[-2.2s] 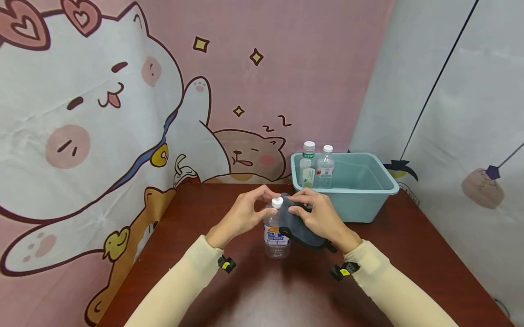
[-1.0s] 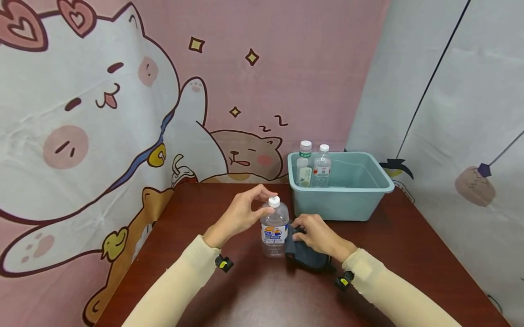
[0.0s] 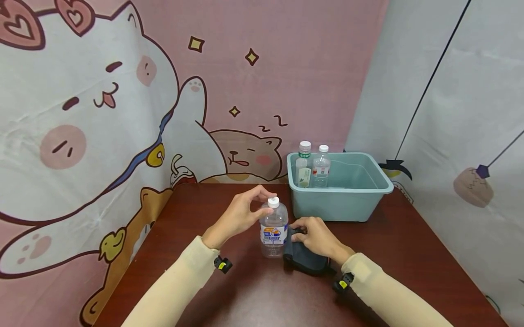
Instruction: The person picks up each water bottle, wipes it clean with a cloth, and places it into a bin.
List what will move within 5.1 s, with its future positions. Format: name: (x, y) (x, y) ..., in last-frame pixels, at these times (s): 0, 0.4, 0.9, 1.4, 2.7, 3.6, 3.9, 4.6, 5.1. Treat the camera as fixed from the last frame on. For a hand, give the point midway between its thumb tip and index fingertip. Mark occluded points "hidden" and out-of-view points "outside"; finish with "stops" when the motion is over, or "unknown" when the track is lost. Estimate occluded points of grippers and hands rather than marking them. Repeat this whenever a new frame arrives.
dark gray cloth: (304, 254) (303, 237) (297, 226) (297, 227) (302, 255) (302, 260) (302, 259) (302, 240) (295, 225)
right hand: (296, 233) (296, 216) (289, 203) (287, 204) (295, 238) (295, 242) (295, 240) (295, 220) (287, 205)

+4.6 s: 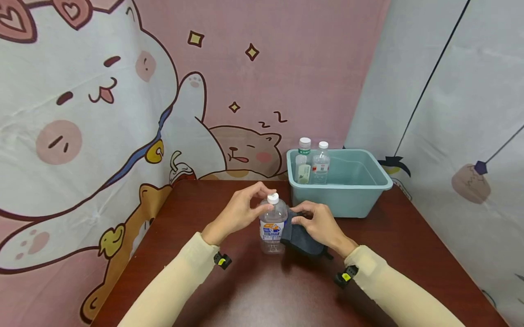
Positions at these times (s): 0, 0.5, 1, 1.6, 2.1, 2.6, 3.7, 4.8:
clear water bottle with orange and blue label: (273, 226) (272, 227) (272, 227) (272, 226) (271, 219) (268, 177) (315, 153) (312, 177)
dark gray cloth: (302, 236) (296, 221) (296, 222) (305, 224) (313, 226) (319, 229) (323, 233) (326, 236)
left hand: (279, 204) (279, 203) (280, 201) (280, 201) (277, 193) (269, 148) (317, 126) (319, 160)
right hand: (295, 217) (287, 202) (289, 201) (300, 202) (308, 203) (315, 206) (317, 210) (320, 214)

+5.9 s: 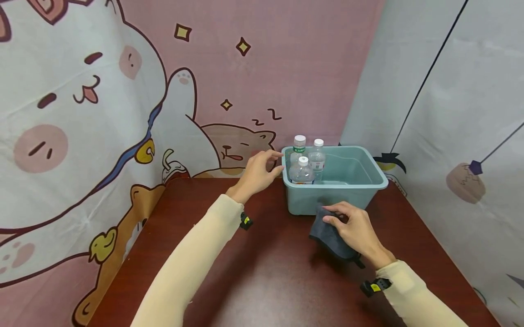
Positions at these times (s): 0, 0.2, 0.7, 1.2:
dark gray cloth: (332, 237) (338, 236) (348, 237) (341, 238)
left hand: (289, 162) (277, 166) (251, 184) (238, 197)
right hand: (329, 212) (338, 212) (355, 214) (351, 221)

